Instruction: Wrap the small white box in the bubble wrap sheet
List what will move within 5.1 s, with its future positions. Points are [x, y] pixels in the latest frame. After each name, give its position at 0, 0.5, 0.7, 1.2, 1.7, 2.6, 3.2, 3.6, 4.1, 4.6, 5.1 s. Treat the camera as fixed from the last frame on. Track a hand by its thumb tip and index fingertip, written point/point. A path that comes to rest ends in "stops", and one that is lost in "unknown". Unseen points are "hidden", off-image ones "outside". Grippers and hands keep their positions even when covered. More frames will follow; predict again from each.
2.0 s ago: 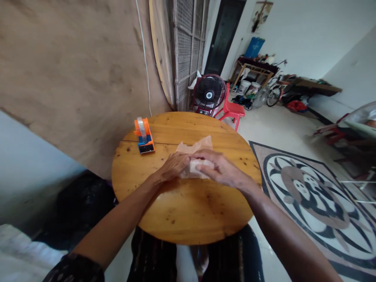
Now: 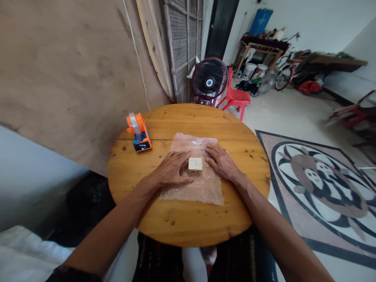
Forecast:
small white box: [195, 164] [195, 164] [197, 164] [219, 160] [237, 157] stops
left hand: [192, 180]/[194, 152] [191, 182]/[194, 150] [191, 181]/[193, 149] [191, 179]/[194, 151] [191, 180]/[194, 151] [191, 181]/[193, 153] [191, 182]/[191, 150] [189, 181]/[189, 151] [190, 178]/[191, 154] [199, 178]/[197, 157] [199, 179]/[198, 159]
right hand: [207, 158]/[204, 149] [202, 172]/[197, 154] [197, 171]/[195, 155] unknown

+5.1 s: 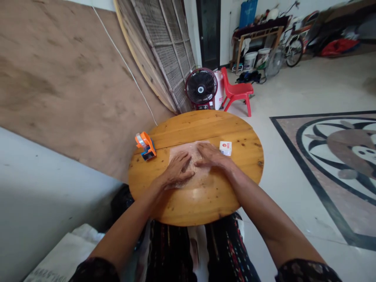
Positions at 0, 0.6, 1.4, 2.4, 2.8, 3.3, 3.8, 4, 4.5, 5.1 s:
small white box: [226, 148] [226, 148] [226, 148] [226, 148] [226, 148] [221, 146] [187, 161] stops
left hand: [193, 173]/[191, 156] [184, 150]/[189, 142] [186, 159]/[187, 152] [185, 175]/[185, 154] [185, 176]/[185, 154] [184, 176]/[185, 153] [184, 176]/[184, 151] [184, 175]/[184, 152] [184, 176]/[184, 152] [181, 170]/[183, 152]
right hand: [196, 163]/[195, 148] [191, 155]/[196, 145] [193, 158]/[198, 148] [197, 155]/[196, 147] [201, 151]/[200, 148] [216, 150]/[219, 141] [186, 166]/[182, 158] [187, 168]/[182, 154] [188, 166]/[184, 156] [190, 167]/[184, 156]

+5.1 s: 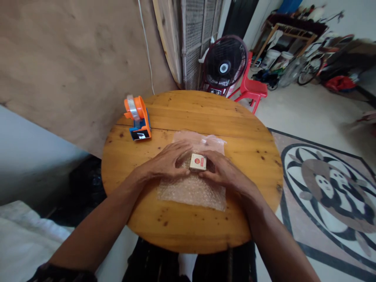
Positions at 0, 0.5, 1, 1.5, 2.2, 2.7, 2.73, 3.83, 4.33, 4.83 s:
left hand: [187, 173]/[194, 148] [186, 170]/[193, 142] [185, 174]/[198, 150] [190, 175]/[201, 153] [185, 166]/[197, 151] [190, 133]/[191, 135] [189, 132]/[190, 134] [189, 161]/[189, 144] [179, 169]/[186, 154] [183, 176]/[185, 157]
right hand: [202, 173]/[196, 155] [200, 175]/[200, 145] [204, 172]/[203, 143] [212, 154]/[208, 135] [212, 147]/[210, 135] [220, 138]/[219, 134] [221, 138]/[220, 134] [228, 136]/[227, 131] [214, 148]/[212, 141] [212, 176]/[207, 155]

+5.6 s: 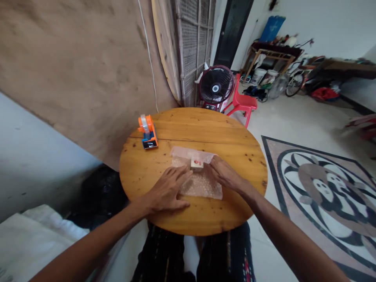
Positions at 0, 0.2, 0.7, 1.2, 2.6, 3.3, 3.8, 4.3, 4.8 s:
pink bubble wrap sheet: [197, 173] [198, 170] [198, 154] [198, 156] [197, 158] [196, 159] [197, 155] stops
left hand: [186, 203]/[192, 174] [187, 195]/[192, 175] [190, 165]/[193, 166] [191, 159]/[192, 159] [188, 157]/[183, 161] [184, 160]/[179, 162] [185, 158]/[181, 158] [192, 156]/[189, 159] [192, 157]/[191, 156]
right hand: [209, 165]/[200, 161] [206, 152]/[200, 142] [209, 145]/[204, 140] [205, 160]/[200, 146] [201, 156]/[201, 159] [201, 156]/[199, 158] [202, 156]/[200, 140] stops

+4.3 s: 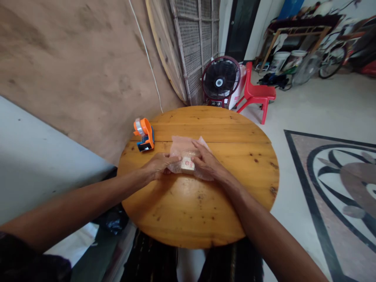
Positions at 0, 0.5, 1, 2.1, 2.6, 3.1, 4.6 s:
left hand: [182, 157]/[180, 161] [182, 159]/[182, 157] [186, 157]/[183, 157] [185, 163]/[191, 162] [184, 164]/[188, 163] [185, 165]/[189, 164] [184, 165]/[188, 167]
right hand: [194, 158]/[191, 141] [193, 159]/[191, 142] [193, 159]/[189, 142] [191, 157]/[190, 145] [198, 149]/[198, 138] [203, 160]/[206, 150] [199, 169]/[206, 174]

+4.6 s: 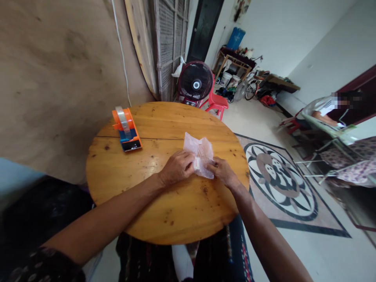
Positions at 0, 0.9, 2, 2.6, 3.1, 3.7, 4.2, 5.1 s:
pink bubble wrap sheet: [199, 156] [199, 150] [196, 147] [197, 153] [197, 157] [198, 156] [198, 157] [201, 158]
left hand: [192, 163]/[196, 164] [195, 163]/[195, 164] [193, 161]/[195, 157] [194, 168]/[195, 169] [195, 172]/[198, 169] [195, 172]/[198, 170] [195, 173]/[198, 170] [198, 170]/[202, 169]
right hand: [206, 165]/[210, 169] [198, 159]/[199, 163] [199, 166]/[193, 162] [199, 172]/[196, 166] [204, 148]/[205, 136] [201, 136]/[202, 139] [206, 136]/[206, 137] [208, 137]/[207, 139]

